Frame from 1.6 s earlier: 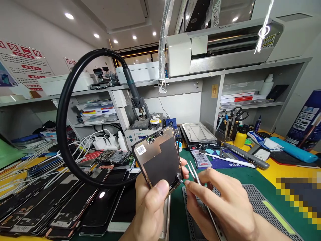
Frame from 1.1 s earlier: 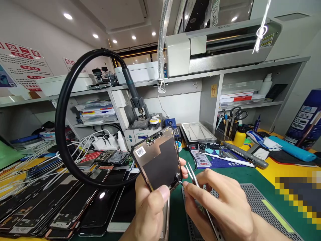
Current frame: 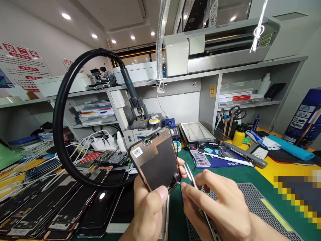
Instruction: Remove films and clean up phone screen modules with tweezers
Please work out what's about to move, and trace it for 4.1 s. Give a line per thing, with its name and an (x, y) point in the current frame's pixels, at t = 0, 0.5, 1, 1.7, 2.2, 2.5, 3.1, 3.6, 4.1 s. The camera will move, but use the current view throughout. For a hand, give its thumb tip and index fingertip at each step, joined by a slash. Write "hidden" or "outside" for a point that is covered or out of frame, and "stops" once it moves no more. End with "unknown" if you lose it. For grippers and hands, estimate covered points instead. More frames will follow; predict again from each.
phone screen module: (156, 163) (155, 163) (155, 163) (155, 161) (157, 159) (161, 155) (165, 156) (162, 156) (167, 159)
metal tweezers: (201, 202) (201, 201) (201, 201) (201, 202) (205, 199) (212, 195) (222, 192) (221, 182) (210, 180)
left hand: (167, 185)/(171, 162) (165, 184)/(175, 165) (164, 183)/(174, 165) (161, 180)/(174, 163) (168, 179)/(174, 160) (178, 171)/(183, 158) (186, 168)/(186, 163) (173, 156)/(178, 155) (170, 166)/(175, 169)
right hand: (190, 191)/(186, 191) (190, 190)/(184, 190) (190, 191)/(185, 190) (189, 190)/(184, 189) (193, 188)/(187, 186) (193, 179)/(188, 175) (200, 173)/(195, 166) (191, 164)/(188, 164) (180, 173)/(181, 172)

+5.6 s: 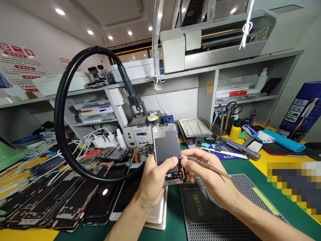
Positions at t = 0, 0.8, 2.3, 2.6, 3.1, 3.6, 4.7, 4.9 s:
metal tweezers: (207, 165) (207, 166) (214, 175) (223, 178) stops
left hand: (180, 157)/(184, 152) (181, 164)/(183, 155) (180, 160)/(182, 152) (181, 163)/(181, 149) (180, 162)/(182, 149) stops
right hand: (180, 158)/(179, 158) (181, 156)/(180, 158) (186, 162)/(191, 166) stops

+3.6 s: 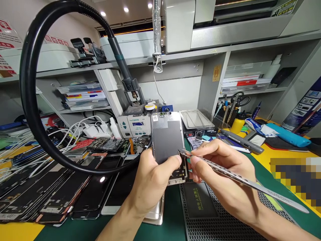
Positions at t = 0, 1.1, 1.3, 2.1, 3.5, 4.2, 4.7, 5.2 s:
phone screen module: (169, 145) (168, 145) (168, 145) (168, 145) (166, 144) (187, 135) (184, 137) (182, 138)
metal tweezers: (238, 178) (238, 178) (238, 178) (240, 181) (252, 177) (242, 147) (243, 153) (243, 151)
left hand: (184, 155)/(186, 145) (183, 154)/(184, 142) (183, 153)/(183, 140) (182, 153)/(189, 148) (181, 151)/(186, 149) (170, 145)/(173, 145) (186, 153)/(188, 150) (184, 156)/(191, 156)
right hand: (191, 155)/(197, 161) (191, 156)/(195, 162) (192, 156)/(195, 161) (191, 158)/(197, 165) (204, 146)/(203, 143) (197, 134)/(197, 135) (196, 136)/(199, 141) (196, 136)/(195, 141)

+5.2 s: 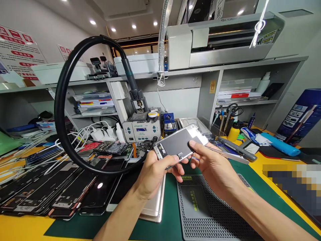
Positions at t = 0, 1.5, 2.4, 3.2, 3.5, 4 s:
phone screen module: (180, 143) (181, 144) (184, 148) stops
metal tweezers: (228, 155) (267, 148) (221, 152) stops
left hand: (180, 158)/(187, 159) (181, 159)/(183, 170) (186, 165)/(192, 163) (184, 165)/(193, 163) stops
right hand: (191, 141)/(191, 146) (236, 120)/(232, 117) (191, 160)/(191, 159) (188, 160)/(187, 158) (189, 160)/(189, 161) (190, 161)/(190, 163)

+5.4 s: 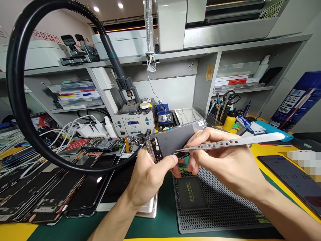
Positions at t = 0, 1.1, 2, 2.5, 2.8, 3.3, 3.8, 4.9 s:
metal tweezers: (229, 143) (228, 145) (227, 148) (229, 150) stops
left hand: (177, 157)/(178, 174) (181, 158)/(192, 157) (180, 157)/(190, 156) (181, 158)/(190, 155) (181, 155)/(189, 151) (180, 156)/(188, 150) (178, 156)/(187, 153) (178, 156)/(182, 157)
right hand: (189, 150)/(194, 152) (187, 152)/(189, 154) (187, 154)/(185, 157) (189, 154)/(185, 157) stops

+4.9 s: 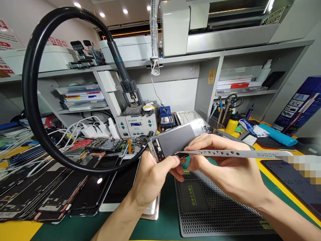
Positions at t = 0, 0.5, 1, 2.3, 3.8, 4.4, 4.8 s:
left hand: (181, 158)/(185, 159) (181, 158)/(185, 160) (181, 158)/(192, 155) (180, 157)/(185, 162) (182, 158)/(191, 161) (182, 159)/(184, 168) (182, 159)/(187, 167)
right hand: (191, 156)/(188, 157) (190, 156)/(187, 159) (189, 158)/(183, 162) (192, 157)/(187, 156) (192, 157)/(188, 160) stops

